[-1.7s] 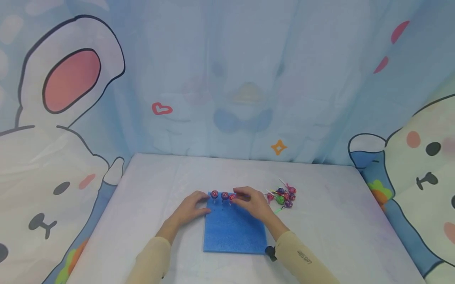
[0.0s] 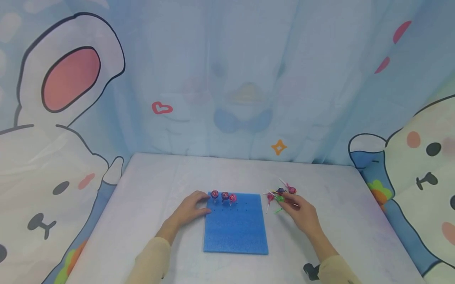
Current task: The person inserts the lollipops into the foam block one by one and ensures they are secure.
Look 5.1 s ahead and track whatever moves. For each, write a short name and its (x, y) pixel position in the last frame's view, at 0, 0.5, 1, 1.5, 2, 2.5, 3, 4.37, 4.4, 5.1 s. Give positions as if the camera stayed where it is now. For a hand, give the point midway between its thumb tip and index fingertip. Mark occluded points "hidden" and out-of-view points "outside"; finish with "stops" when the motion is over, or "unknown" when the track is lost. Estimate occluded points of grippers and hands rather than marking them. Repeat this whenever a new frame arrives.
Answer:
purple-red lollipop: (288, 204) (288, 203) (288, 203) (288, 203) (289, 203) (289, 202) (289, 199) (263, 188) (262, 187) (250, 189)
right hand: (292, 197) (301, 198) (302, 200) (301, 201) (300, 201) (300, 200) (301, 198) (274, 186) (273, 185) (261, 187)

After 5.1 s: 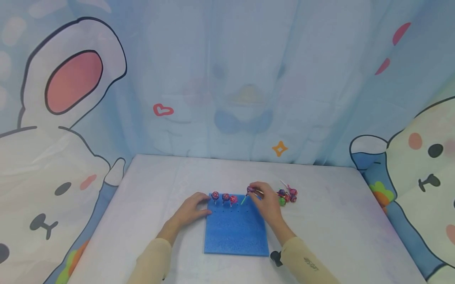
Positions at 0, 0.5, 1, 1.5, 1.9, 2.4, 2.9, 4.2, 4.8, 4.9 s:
purple-red lollipop: (250, 190) (246, 191) (245, 191) (241, 194) stops
right hand: (261, 188) (258, 190) (256, 190) (252, 194) (252, 195) (252, 196) (252, 196) (255, 195) (267, 192) (270, 192)

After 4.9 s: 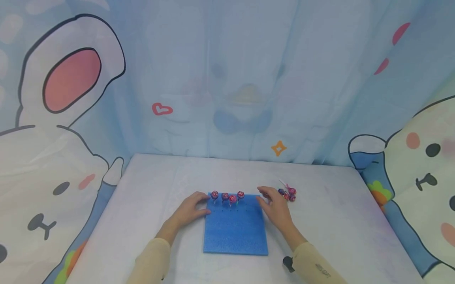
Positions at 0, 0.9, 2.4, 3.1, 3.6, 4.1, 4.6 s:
right hand: (269, 191) (289, 193) (305, 195) (304, 195) (304, 196) (305, 191) (302, 189)

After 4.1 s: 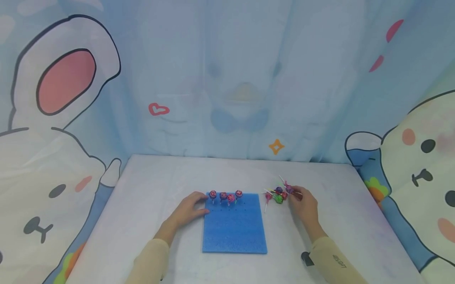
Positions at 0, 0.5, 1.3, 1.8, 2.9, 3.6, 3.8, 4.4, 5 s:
purple-red lollipop: (290, 190) (289, 188) (282, 185) (271, 185) (254, 193) (251, 195) stops
right hand: (303, 189) (300, 187) (293, 183) (282, 183) (265, 190) (262, 193) stops

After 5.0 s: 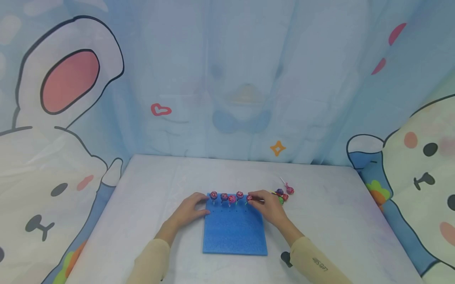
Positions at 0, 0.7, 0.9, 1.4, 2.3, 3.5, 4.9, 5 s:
right hand: (261, 196) (260, 197) (260, 197) (261, 195) (273, 194) (290, 196) stops

